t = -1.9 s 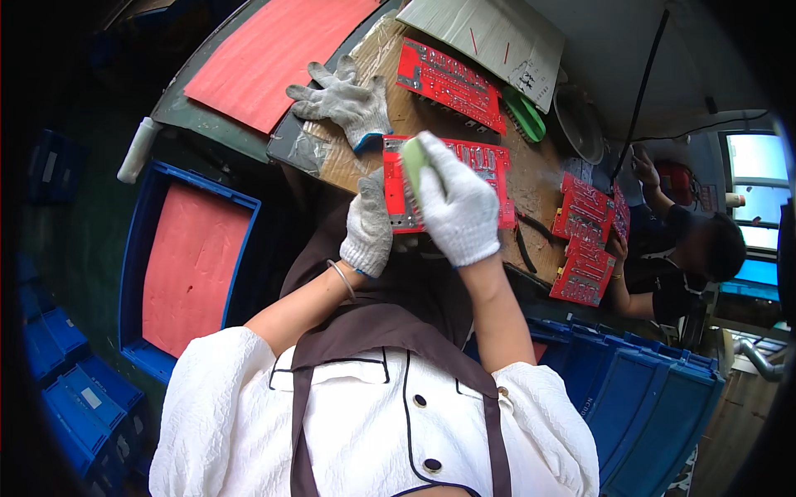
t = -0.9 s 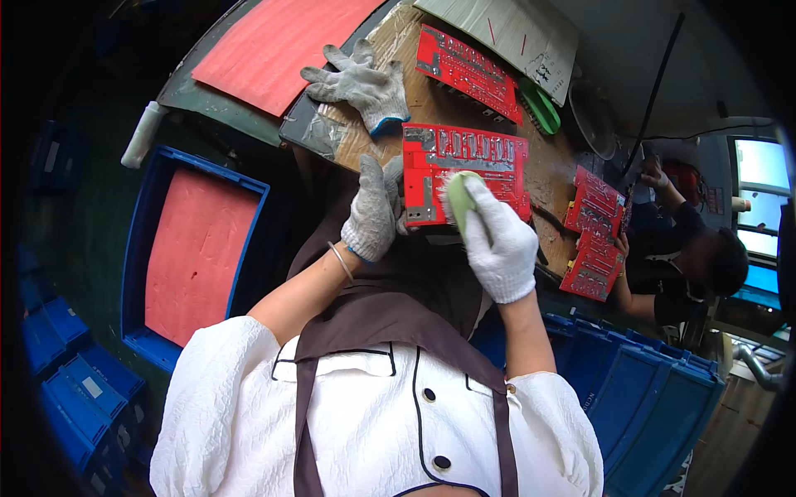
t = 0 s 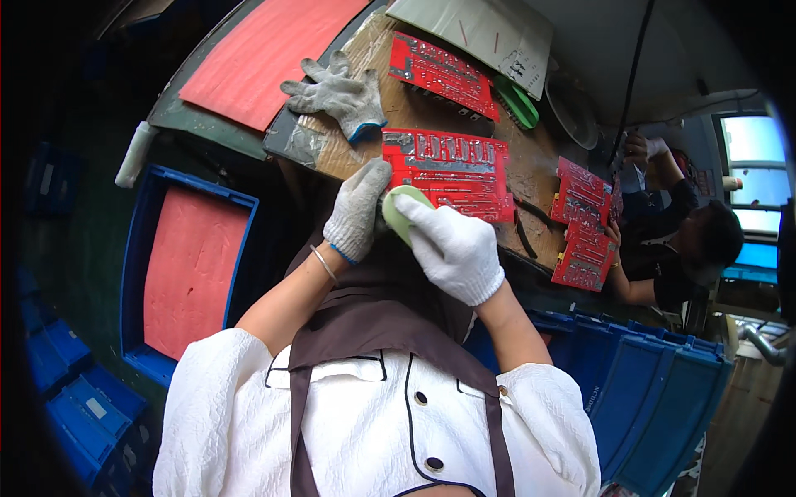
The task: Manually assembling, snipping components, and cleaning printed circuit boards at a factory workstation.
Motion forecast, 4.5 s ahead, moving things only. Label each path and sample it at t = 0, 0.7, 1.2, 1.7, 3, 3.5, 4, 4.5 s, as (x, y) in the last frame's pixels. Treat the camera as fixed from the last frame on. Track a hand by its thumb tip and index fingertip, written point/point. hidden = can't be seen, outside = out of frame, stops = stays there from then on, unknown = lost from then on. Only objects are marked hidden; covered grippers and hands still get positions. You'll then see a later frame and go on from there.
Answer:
light green scrub brush: (404, 211) (419, 213) (499, 190) (403, 126) (442, 235) (445, 243) (427, 237) (434, 238)
left hand: (379, 163)/(394, 167) (361, 166)/(381, 165) (348, 172)/(388, 172) (356, 183)/(392, 169) (387, 165)/(402, 162) (388, 161)/(401, 161) (389, 162)/(403, 162) (394, 164)/(405, 168)
right hand: (431, 227)/(416, 198) (472, 222)/(483, 194) (489, 178)/(492, 153) (411, 143)/(409, 115) (448, 249)/(441, 221) (438, 265)/(404, 234) (435, 255)/(392, 232) (443, 255)/(401, 234)

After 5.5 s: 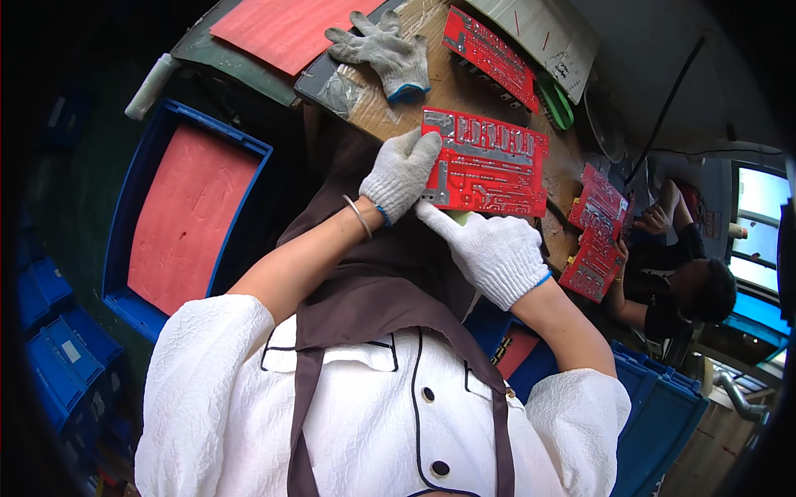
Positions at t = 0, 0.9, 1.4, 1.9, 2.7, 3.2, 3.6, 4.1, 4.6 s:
light green scrub brush: (459, 219) (450, 173) (553, 155) (485, 149) (439, 114) (597, 202) (563, 191) (551, 205) (560, 218)
red circuit board: (484, 163) (475, 173) (473, 175) (473, 177) (476, 171) (400, 155) (151, 210) (222, 192) (229, 185)
left hand: (435, 138)/(442, 145) (417, 148)/(434, 143) (431, 175)/(426, 144) (402, 156)/(420, 144) (395, 140)/(418, 138) (309, 135)/(333, 124) (116, 207)/(123, 211) (221, 149)/(217, 155) (475, 110)/(469, 114)
right hand: (466, 238)/(427, 208) (472, 194)/(482, 163) (550, 137)/(557, 120) (496, 153)/(504, 129) (446, 130)/(454, 105) (615, 199)/(629, 188) (579, 187)/(595, 174) (565, 202)/(582, 184) (558, 223)/(579, 209)

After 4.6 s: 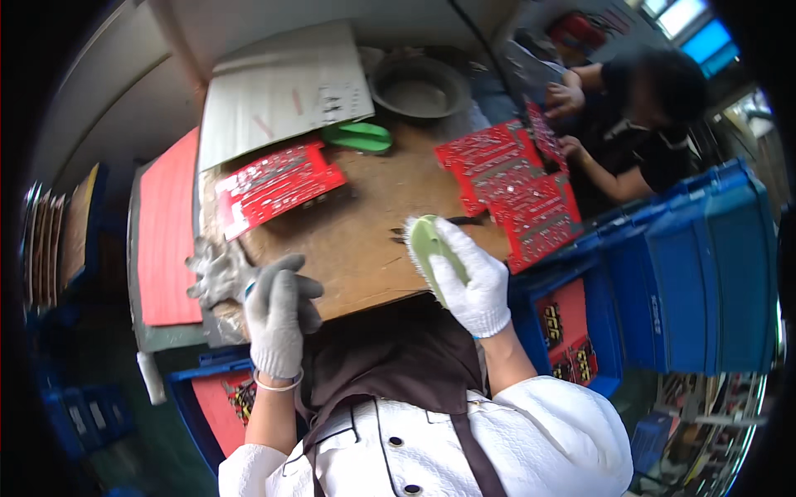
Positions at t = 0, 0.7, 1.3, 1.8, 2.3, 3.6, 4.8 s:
light green scrub brush: (432, 255) (583, 284) (588, 278) (432, 82) (419, 73) (319, 224) (321, 268)
red circuit board: (537, 220) (545, 224) (438, 299) (373, 244) (358, 236) (341, 253) (368, 238)
left hand: (277, 276)/(289, 264) (514, 225)/(511, 234) (430, 262)/(415, 241) (393, 215)/(397, 195) (332, 260)/(334, 256) (340, 301)/(333, 272) (339, 301)/(335, 284)
right hand: (436, 257)/(442, 225) (590, 290)/(606, 273) (612, 288)/(627, 264) (438, 71)/(438, 53) (415, 70)/(414, 50) (321, 237)/(305, 215) (345, 251)/(335, 226)

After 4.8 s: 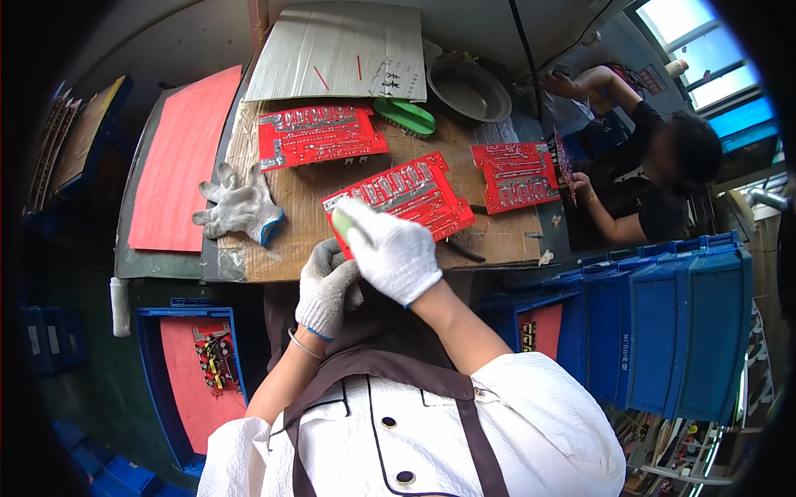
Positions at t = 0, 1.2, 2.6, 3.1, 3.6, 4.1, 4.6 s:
light green scrub brush: (345, 224) (430, 245) (510, 211) (488, 214) (345, 228) (418, 193) (338, 207)
left hand: (352, 262)/(347, 246) (341, 230)/(348, 236) (338, 227)/(343, 235) (339, 225)/(344, 238) (345, 258)/(359, 252) (373, 264)/(380, 262) (374, 267)/(378, 267)
right hand: (374, 213)/(369, 188) (428, 267)/(414, 244) (505, 221)/(512, 197) (482, 229)/(481, 202) (366, 232)/(357, 203) (410, 203)/(403, 178) (362, 213)/(349, 190)

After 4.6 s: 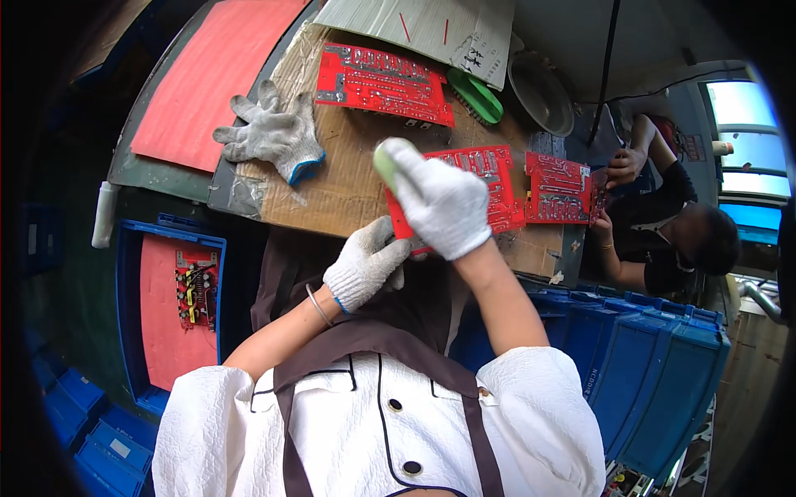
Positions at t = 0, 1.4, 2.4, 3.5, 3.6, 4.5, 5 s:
light green scrub brush: (389, 168) (567, 183) (525, 197) (532, 214) (534, 213) (535, 97) (457, 139)
red circuit board: (456, 196) (171, 275) (156, 273) stops
red circuit board: (383, 83) (383, 83) (383, 83) (383, 83) (383, 83) (406, 161) (401, 166)
left hand: (406, 242)/(406, 242) (126, 333)/(134, 319) (198, 257)/(181, 272) (165, 181)/(170, 170) (184, 148)/(190, 133) (348, 180)/(345, 166) (355, 206)/(351, 173)
right hand: (413, 183)/(407, 155) (588, 181)/(606, 162) (535, 191)/(547, 167) (541, 208)/(555, 185) (542, 209)/(557, 186) (535, 84)/(541, 68) (463, 128)/(463, 105)

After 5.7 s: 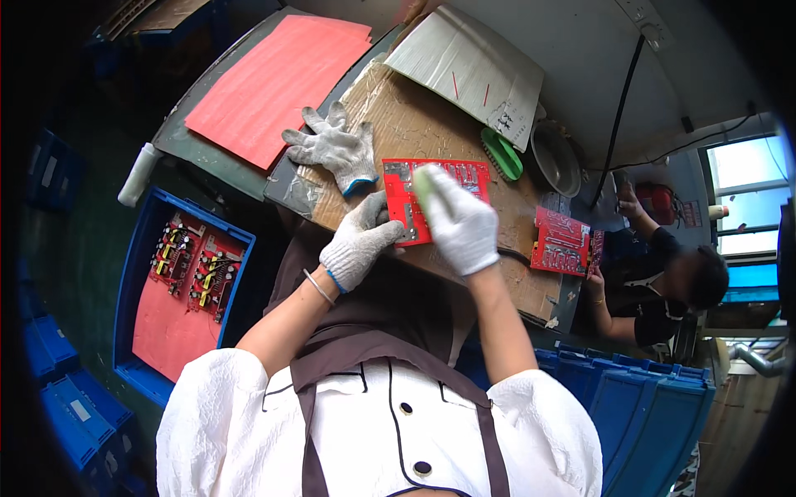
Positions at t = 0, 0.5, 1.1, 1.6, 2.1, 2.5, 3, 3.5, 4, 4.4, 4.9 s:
light green scrub brush: (427, 193) (434, 164) (405, 182) (397, 186) (417, 147) (454, 199) (436, 233) (497, 219) (391, 184) (427, 160) (522, 233)
red circuit board: (435, 201) (442, 202) (442, 193) (447, 192) (442, 202) (438, 205) (446, 209) (440, 209) (450, 209) (440, 213) (454, 200)
left hand: (400, 228)/(399, 199) (402, 234)/(402, 199) (400, 235)/(404, 193) (402, 232)/(407, 199) (405, 229)/(409, 202) (403, 231)/(404, 201) (398, 207)/(408, 204) (400, 229)/(404, 213) (400, 235)/(402, 206) (398, 237)/(402, 211) (415, 225)/(415, 210)
right hand: (428, 191)/(425, 166) (437, 167)/(434, 142) (408, 210)/(385, 192) (400, 218)/(374, 193) (422, 147)/(420, 120) (461, 197)/(465, 175) (441, 247)/(447, 217) (487, 210)/(498, 189) (400, 195)/(401, 166) (433, 165)/(437, 141) (529, 221)/(531, 206)

